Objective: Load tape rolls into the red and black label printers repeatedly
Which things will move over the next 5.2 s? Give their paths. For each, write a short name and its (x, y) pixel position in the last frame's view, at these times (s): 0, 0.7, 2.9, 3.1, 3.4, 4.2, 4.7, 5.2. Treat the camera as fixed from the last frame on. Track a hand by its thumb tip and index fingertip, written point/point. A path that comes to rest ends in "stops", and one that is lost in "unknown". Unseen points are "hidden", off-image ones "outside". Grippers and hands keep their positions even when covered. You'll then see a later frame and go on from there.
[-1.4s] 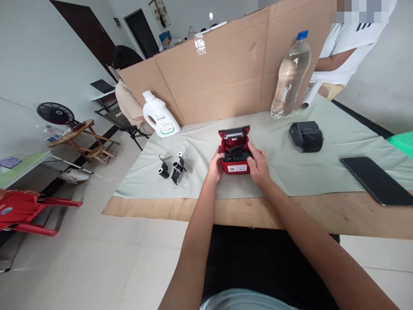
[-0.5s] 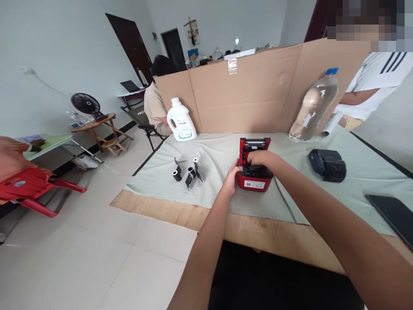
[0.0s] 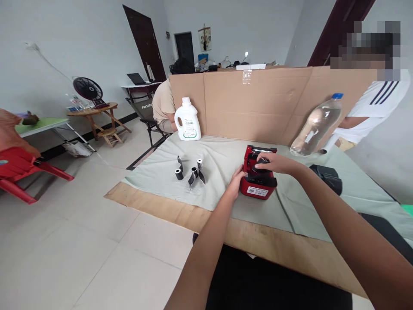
black tape roll with white core: (262, 161) (248, 168) (201, 155) stops
black tape roll with white core: (179, 173) (179, 173) (225, 154) (246, 159) (257, 156) (260, 157) (254, 172) (253, 173)
right hand: (254, 167)/(258, 165) (246, 160)/(250, 162) (226, 150)/(225, 153) (252, 149)/(250, 157) (264, 145)/(263, 159) (268, 158)/(263, 155) (262, 173)/(256, 170) (259, 172)/(255, 172)

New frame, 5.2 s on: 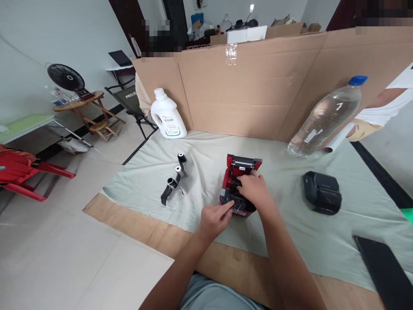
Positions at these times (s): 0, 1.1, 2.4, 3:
black tape roll with white core: (182, 158) (182, 158) (182, 158) (174, 151)
left hand: (229, 209)/(233, 202) (228, 216)/(234, 213) (208, 171)/(209, 168) (170, 153)/(173, 146)
right hand: (241, 185)/(238, 183) (253, 190)/(258, 177) (257, 192)/(256, 182) (256, 191)/(255, 183)

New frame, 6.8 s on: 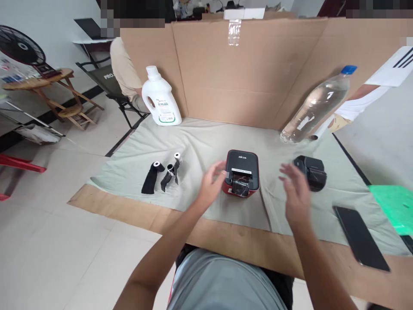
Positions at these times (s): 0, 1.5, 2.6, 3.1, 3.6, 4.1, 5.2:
red label printer: (242, 173) (164, 134) stops
black label printer: (311, 172) (311, 172) (238, 172) (239, 178) stops
right hand: (284, 181)/(286, 168) (169, 143)/(172, 136) (228, 179)/(249, 165) (233, 183)/(253, 172) (249, 180)/(251, 174) (249, 180)/(252, 174) (254, 179)/(254, 175)

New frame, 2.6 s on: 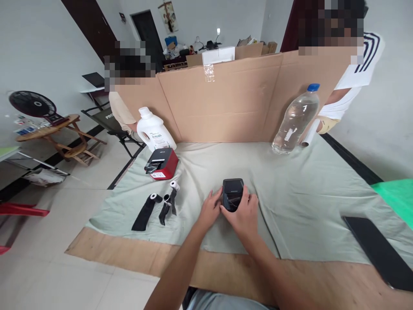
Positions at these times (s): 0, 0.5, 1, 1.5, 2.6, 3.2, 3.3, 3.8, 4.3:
black label printer: (233, 194) (235, 200) (235, 201) (235, 202) (236, 201) (235, 200) (235, 200) (235, 203) (234, 204)
left hand: (219, 202)/(226, 185) (219, 205)/(228, 193) (214, 207)/(228, 195) (215, 207)/(227, 195) (218, 201)/(224, 189) (217, 204)/(227, 192) stops
right hand: (224, 202)/(243, 185) (230, 205)/(249, 191) (245, 201)/(248, 193) (246, 200)/(248, 192) (250, 199)/(250, 193) (250, 200)/(248, 193) (250, 200)/(248, 193) stops

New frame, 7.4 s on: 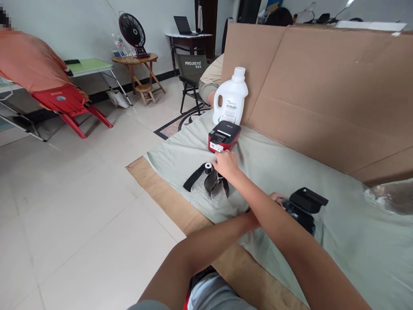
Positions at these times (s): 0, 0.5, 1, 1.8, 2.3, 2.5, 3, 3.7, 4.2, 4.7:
black label printer: (301, 213) (302, 212) (302, 213) (301, 215) (298, 227) (308, 230) (312, 228) (305, 225) (303, 220) (301, 226)
black tape roll with white core: (207, 169) (207, 169) (207, 169) (208, 159) (310, 218) (333, 225) (316, 218) (304, 215) (305, 220) (305, 220)
left hand: (285, 210)/(286, 198) (282, 210)/(287, 200) (282, 210)/(287, 201) (283, 210)/(286, 202) (282, 212)/(284, 197) (293, 230)/(302, 216) (309, 242)/(321, 232) (304, 235)/(302, 228) (298, 236)/(309, 236) (291, 240)/(295, 245)
right hand: (215, 160)/(217, 159) (217, 171)/(217, 168) (214, 162)/(213, 157) (211, 160)/(206, 160) (309, 221)/(301, 212) (330, 229)/(320, 221) (325, 227)/(317, 216) (315, 227)/(311, 225) (332, 238)/(311, 222) (323, 212)/(317, 202)

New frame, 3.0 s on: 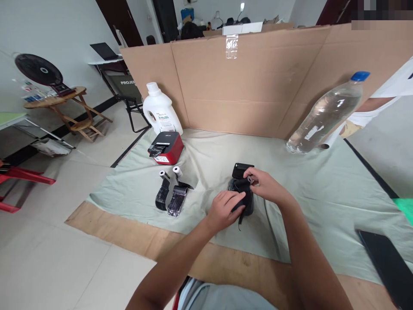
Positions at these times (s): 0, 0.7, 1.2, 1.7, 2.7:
left hand: (242, 205)/(245, 193) (238, 201)/(241, 196) (238, 204)/(245, 200) (236, 210)/(241, 212) (238, 216)/(244, 219)
right hand: (253, 187)/(246, 181) (253, 190)/(248, 190) (261, 193)/(246, 188) (249, 176)/(246, 170) (230, 194)/(241, 178)

